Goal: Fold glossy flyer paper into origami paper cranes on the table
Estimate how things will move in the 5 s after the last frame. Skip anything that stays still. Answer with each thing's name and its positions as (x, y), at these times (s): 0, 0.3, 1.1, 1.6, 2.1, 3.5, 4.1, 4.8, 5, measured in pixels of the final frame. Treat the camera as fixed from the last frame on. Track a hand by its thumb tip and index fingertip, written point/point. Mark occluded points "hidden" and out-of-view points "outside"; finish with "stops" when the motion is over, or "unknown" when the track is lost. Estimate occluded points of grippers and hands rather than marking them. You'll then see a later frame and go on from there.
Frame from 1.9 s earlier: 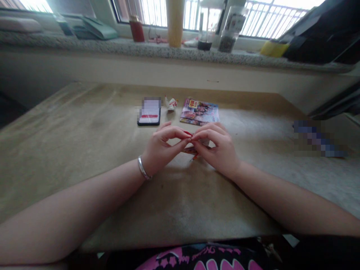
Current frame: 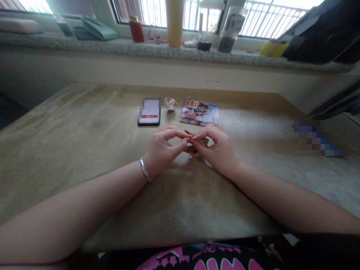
partly folded red and white flyer paper: (192, 146) (191, 145) (192, 145) (191, 146) (190, 147) (189, 144) (188, 143) (186, 143) (184, 144)

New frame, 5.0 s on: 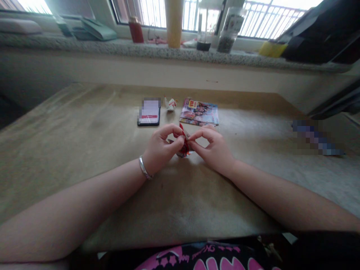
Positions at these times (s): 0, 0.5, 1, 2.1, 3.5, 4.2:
partly folded red and white flyer paper: (184, 144) (182, 145) (188, 135) (186, 140) stops
left hand: (184, 139)/(183, 140) (180, 132)/(179, 133) (192, 145)/(190, 121) (182, 137)/(187, 130) (183, 144)/(182, 145) (187, 149)/(181, 143)
right hand: (188, 142)/(189, 143) (188, 143)/(189, 145) (193, 134)/(196, 135) (189, 140)/(189, 134) (189, 144)/(183, 138) (190, 142)/(185, 131)

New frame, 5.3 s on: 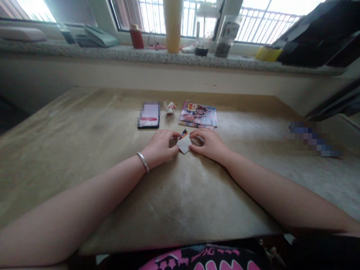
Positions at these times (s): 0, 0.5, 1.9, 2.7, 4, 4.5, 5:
left hand: (178, 147)/(180, 139) (180, 145)/(180, 138) (180, 144)/(183, 145) (172, 144)/(177, 146) (177, 141)/(175, 141) (178, 145)/(179, 139) (182, 151)/(183, 145)
right hand: (190, 147)/(189, 139) (190, 145)/(189, 138) (192, 144)/(186, 145) (195, 145)/(191, 146) (191, 147)/(186, 139) (193, 148)/(186, 139) (189, 149)/(188, 143)

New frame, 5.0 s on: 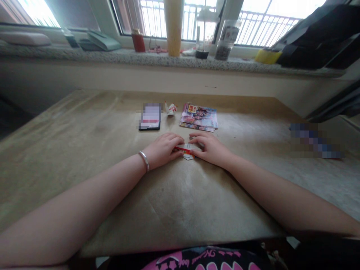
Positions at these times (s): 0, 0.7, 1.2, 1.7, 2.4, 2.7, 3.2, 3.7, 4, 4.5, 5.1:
partly folded red and white flyer paper: (186, 151) (187, 143) (188, 149) stops
left hand: (183, 153)/(184, 147) (179, 143)/(182, 140) (176, 151)/(182, 153) (178, 146)/(181, 147) (178, 149)/(183, 149) (177, 147)/(181, 148) (182, 145)/(181, 139) (181, 144)/(181, 141) (182, 146)/(181, 146) (180, 146)/(183, 146) (182, 147)/(186, 149)
right hand: (190, 151)/(189, 145) (196, 141)/(193, 138) (198, 153)/(194, 152) (196, 149)/(190, 152) (197, 144)/(193, 146) (193, 145)/(194, 139) (189, 146)/(190, 140) (189, 147)/(191, 140) (189, 147)/(191, 145) (190, 145)/(188, 146) (193, 148)/(187, 150)

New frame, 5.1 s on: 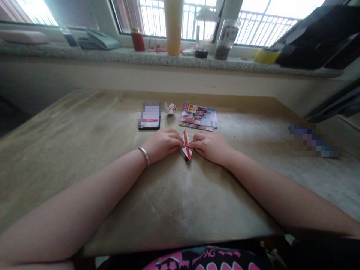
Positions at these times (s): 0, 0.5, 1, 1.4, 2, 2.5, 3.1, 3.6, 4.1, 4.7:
right hand: (193, 147)/(187, 149) (192, 149)/(188, 149) (194, 149)/(189, 150) (194, 151)/(194, 151) (192, 152)/(188, 141) (197, 147)/(189, 140) (200, 147)/(198, 148) (196, 148)/(191, 147) (191, 151)/(195, 151) (191, 150)/(192, 149)

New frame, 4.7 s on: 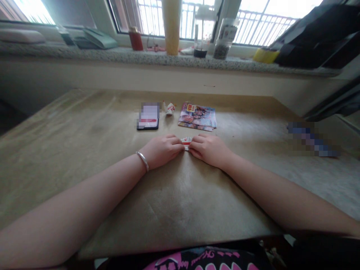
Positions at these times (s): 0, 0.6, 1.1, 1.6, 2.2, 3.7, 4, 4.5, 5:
left hand: (182, 150)/(183, 150) (181, 151)/(187, 149) (184, 151)/(188, 148) (184, 150)/(187, 148) (181, 150)/(186, 147) (181, 150)/(189, 148) (180, 150)/(188, 149) (177, 150)/(183, 150) (173, 149)/(179, 151)
right hand: (189, 150)/(191, 150) (191, 146)/(190, 148) (193, 147)/(193, 147) (193, 147)/(192, 147) (194, 146)/(194, 147) (195, 148)/(190, 148) (195, 147)/(190, 148) (199, 147)/(196, 150) (204, 148)/(200, 151)

